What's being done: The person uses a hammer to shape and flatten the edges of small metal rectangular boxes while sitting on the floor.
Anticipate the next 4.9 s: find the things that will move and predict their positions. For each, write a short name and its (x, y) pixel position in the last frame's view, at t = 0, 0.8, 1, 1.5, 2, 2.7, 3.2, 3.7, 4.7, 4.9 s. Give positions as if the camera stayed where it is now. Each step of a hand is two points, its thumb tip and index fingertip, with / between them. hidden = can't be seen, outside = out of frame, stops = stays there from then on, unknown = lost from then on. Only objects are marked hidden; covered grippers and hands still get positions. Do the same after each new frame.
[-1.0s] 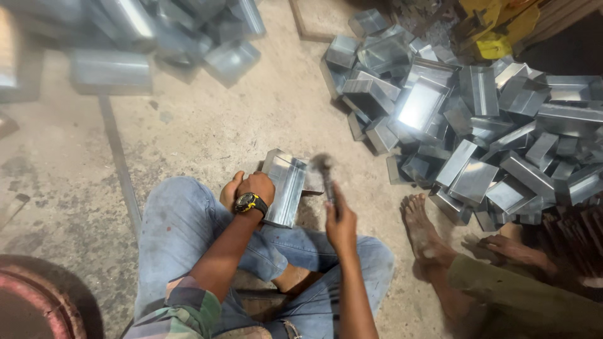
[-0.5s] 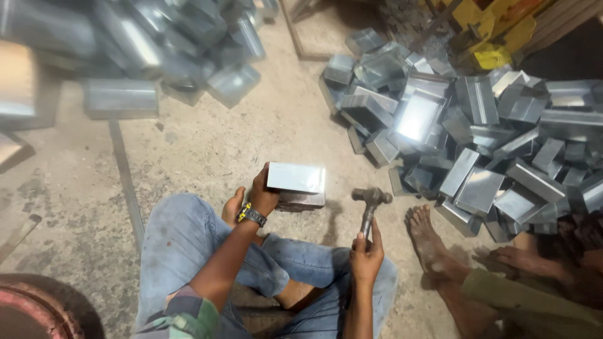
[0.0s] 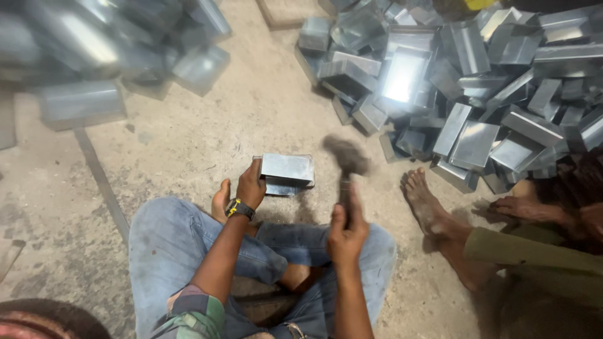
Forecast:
ball-peen hammer: (346, 177) (350, 205) (347, 209) (350, 222) (348, 218) (343, 216) (344, 215) (341, 213) (361, 213) (344, 209)
rectangular sheet-metal box: (287, 172) (283, 189) (279, 202) outside hidden hidden hidden hidden hidden hidden
rectangular sheet-metal box: (345, 81) (345, 81) (345, 81) (345, 81) (345, 81) (332, 84) (289, 131) (293, 182) (297, 173) (297, 174)
left hand: (260, 180)/(262, 160) (269, 188)/(251, 174) (267, 194)/(253, 195) outside (260, 168)/(256, 160) (330, 81)/(345, 89) (340, 130)/(327, 126) (331, 185)/(320, 172) (304, 176)/(297, 149) (303, 178)/(297, 150)
right hand: (339, 208)/(356, 186) (342, 220)/(352, 204) (336, 219)/(351, 207) (341, 234)/(354, 222) (337, 235)/(350, 221) (333, 235)/(347, 221) (333, 232)/(346, 218) (335, 231)/(345, 218) (350, 240)/(363, 226) (339, 233)/(350, 219)

